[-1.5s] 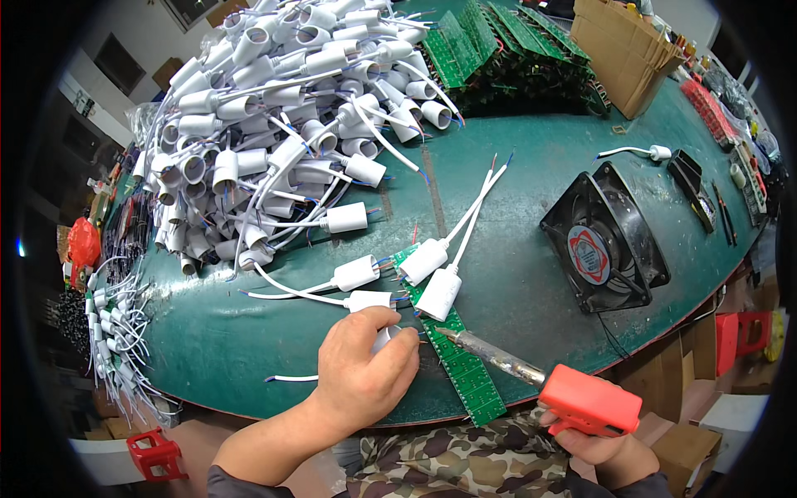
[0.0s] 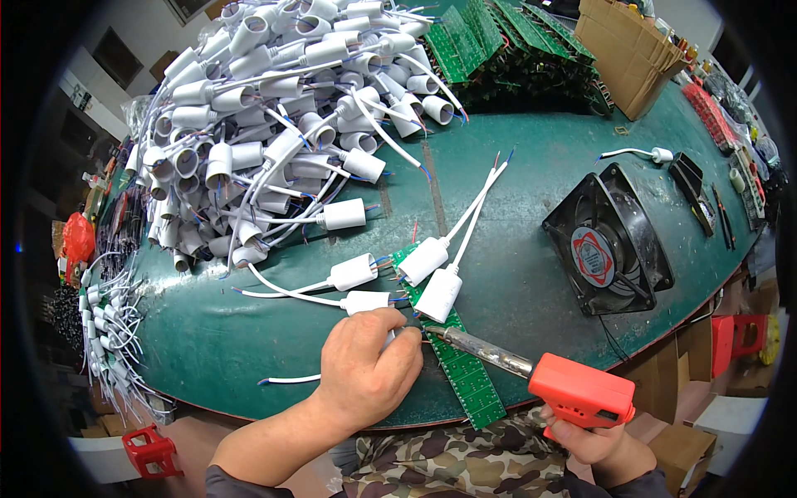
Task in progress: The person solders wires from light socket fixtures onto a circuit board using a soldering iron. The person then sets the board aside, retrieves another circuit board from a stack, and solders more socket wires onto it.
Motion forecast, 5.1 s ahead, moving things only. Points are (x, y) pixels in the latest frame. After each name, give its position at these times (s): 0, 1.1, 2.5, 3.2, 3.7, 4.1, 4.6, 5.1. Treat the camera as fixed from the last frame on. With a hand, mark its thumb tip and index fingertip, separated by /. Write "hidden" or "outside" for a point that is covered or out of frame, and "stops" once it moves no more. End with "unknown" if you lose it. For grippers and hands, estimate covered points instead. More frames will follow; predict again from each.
red soldering gun: (567, 386) (562, 392) (575, 363) (573, 374) (567, 386) (575, 395) (580, 398) (576, 403)
right hand: (546, 431)/(544, 400) (549, 426)/(544, 404) (574, 405)/(562, 358) (565, 420)/(564, 374) (555, 429)/(558, 386) (558, 439)/(558, 405) (562, 442)/(562, 405) (557, 447)/(556, 407)

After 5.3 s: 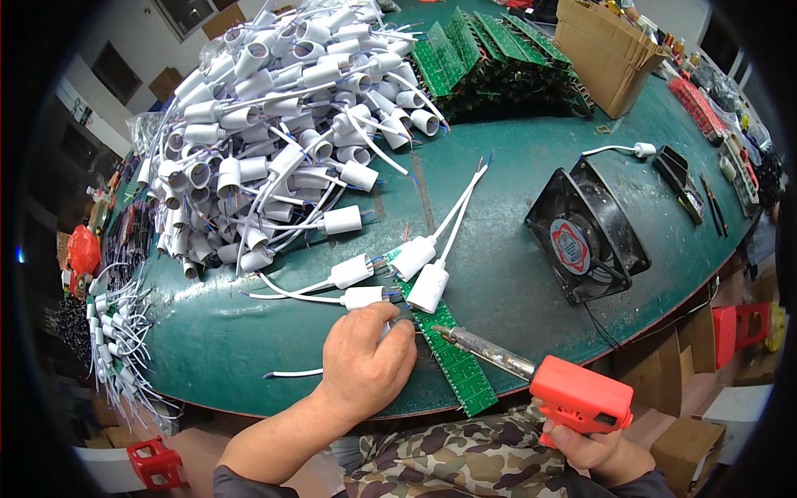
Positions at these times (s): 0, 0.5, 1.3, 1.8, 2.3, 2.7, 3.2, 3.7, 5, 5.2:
red soldering gun: (567, 390) (567, 389) (549, 385) (544, 389) (571, 390) (574, 392) (591, 388) (587, 378) (583, 400) (580, 400)
white light socket with wire: (341, 220) (341, 220) (341, 220) (341, 220) (341, 220) (341, 220) (341, 220) (341, 220) (390, 353) (389, 350)
left hand: (403, 338)/(405, 327) (407, 347)/(408, 337) (405, 336)/(405, 333) (405, 336)/(406, 332) (407, 336)/(406, 333) (408, 335)/(406, 331) (399, 352)/(404, 323) (346, 277)/(355, 253) (404, 361)/(407, 352) (406, 358)/(406, 352)
right hand: (552, 432)/(548, 396) (554, 434)/(548, 398) (538, 422)/(532, 400) (532, 423)/(529, 406) (548, 429)/(547, 401) (558, 431)/(557, 397) (575, 429)/(577, 390) (561, 420)/(570, 380) (563, 440)/(563, 404) (565, 438)/(565, 404)

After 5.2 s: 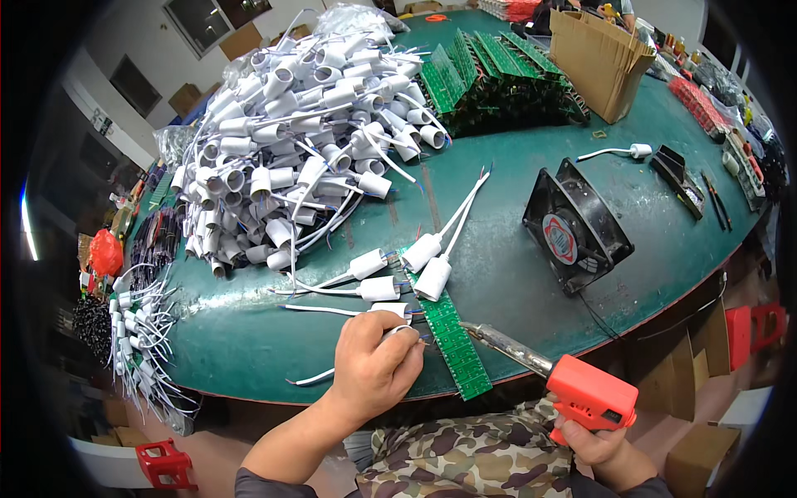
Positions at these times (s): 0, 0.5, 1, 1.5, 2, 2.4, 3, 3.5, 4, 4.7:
red soldering gun: (580, 388) (567, 384) (550, 384) (546, 384) (557, 380) (555, 382) (557, 384) (554, 387) (547, 385) (557, 384)
right hand: (566, 426)/(566, 393) (555, 420)/(551, 392) (540, 413)/(535, 396) (537, 414)/(532, 398) (545, 415)/(538, 391) stops

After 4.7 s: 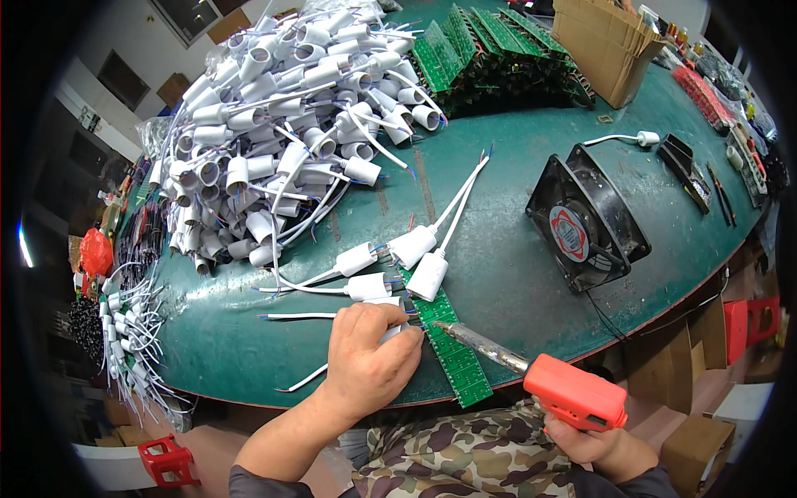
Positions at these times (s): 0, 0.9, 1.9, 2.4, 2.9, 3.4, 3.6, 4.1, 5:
red soldering gun: (560, 387) (551, 386) (541, 391) (561, 390) (562, 389) (569, 388) (570, 390) (575, 390) (633, 361)
white light socket with wire: (390, 332) (393, 337) (393, 341) (393, 341) (392, 341) (391, 341) (391, 340) (390, 338) (454, 295)
left hand: (412, 339)/(414, 336) (408, 342)/(417, 332) (407, 344)/(417, 332) (407, 343)/(417, 332) (406, 344)/(417, 331) (404, 343)/(414, 331) (404, 342)/(414, 331) (375, 354)/(381, 321) (441, 325)/(462, 301)
right hand: (547, 421)/(542, 397) (542, 418)/(537, 397) (537, 423)/(535, 403) (548, 418)/(549, 400) (550, 418)/(547, 400) (554, 417)/(551, 397) (556, 421)/(555, 399) (562, 422)/(560, 396) (612, 400)/(626, 356)

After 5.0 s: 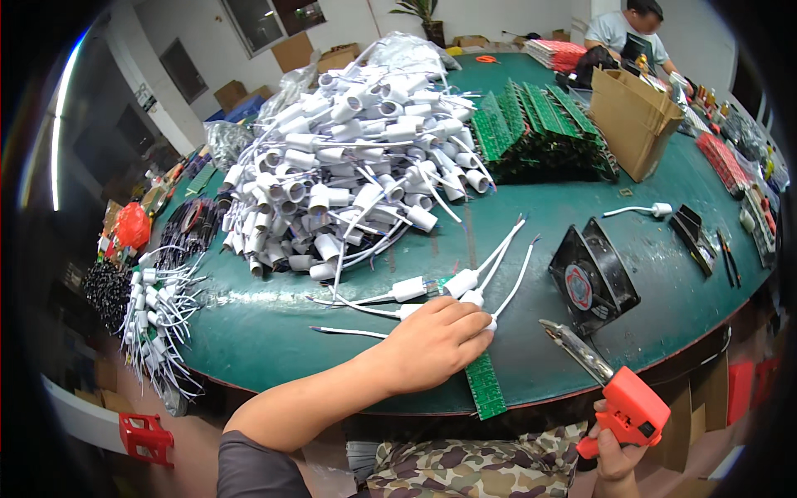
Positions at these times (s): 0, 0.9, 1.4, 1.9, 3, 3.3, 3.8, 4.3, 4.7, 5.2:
red soldering gun: (626, 400) (618, 398) (608, 407) (595, 421) (576, 431) (564, 430) (556, 429) (561, 429) stops
white light socket with wire: hidden hidden (381, 304) (412, 361) (428, 368) stops
left hand: (468, 350)/(488, 332) (415, 182)/(417, 167) (396, 320)/(428, 293) (425, 371)/(436, 362) (441, 375)/(446, 368) stops
right hand: (604, 433)/(620, 396) (591, 424)/(602, 394) (589, 438)/(600, 404) (569, 455)/(579, 420) (551, 459)/(555, 440) (548, 455)/(549, 445) (543, 451)/(541, 438) (546, 451)/(546, 440) (547, 455)/(551, 441) (548, 452)/(552, 442)

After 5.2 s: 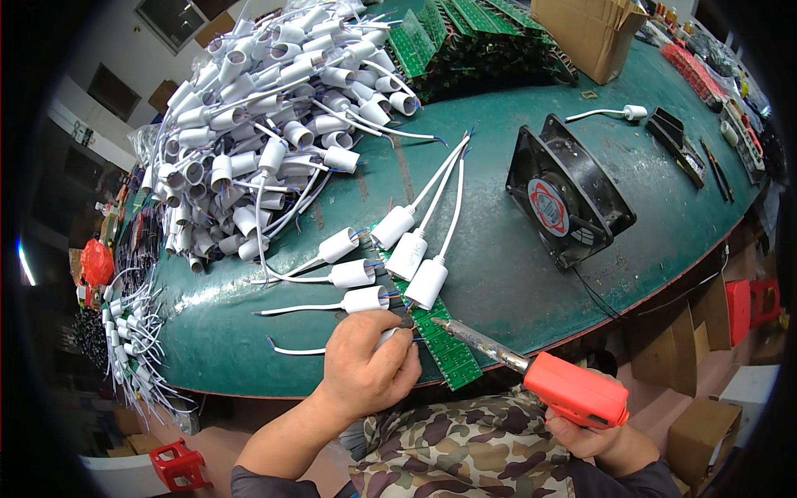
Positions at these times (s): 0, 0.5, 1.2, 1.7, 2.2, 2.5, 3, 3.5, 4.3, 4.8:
red soldering gun: (562, 386) (550, 389) (547, 390) (568, 385) (552, 385) (552, 388) (577, 383) (574, 384) (590, 356) (585, 354)
white light socket with wire: (387, 337) (385, 338) (387, 338) (393, 336) (393, 336) (394, 338) (395, 336) (386, 336) (384, 290) (387, 297)
left hand: (405, 344)/(408, 336) (403, 342)/(406, 334) (403, 342)/(407, 334) (406, 342)/(408, 333) (406, 342)/(408, 333) (406, 343)/(409, 335) (407, 341)/(410, 335) (403, 342)/(407, 334) (387, 315)/(395, 288) (305, 167)/(283, 147)
right hand: (545, 415)/(547, 402) (541, 416)/(538, 402) (541, 416)/(537, 404) (552, 422)/(548, 401) (543, 414)/(538, 397) (544, 417)/(540, 402) (556, 423)/(555, 390) (554, 424)/(552, 392) (574, 396)/(579, 355) (563, 394)/(579, 346)

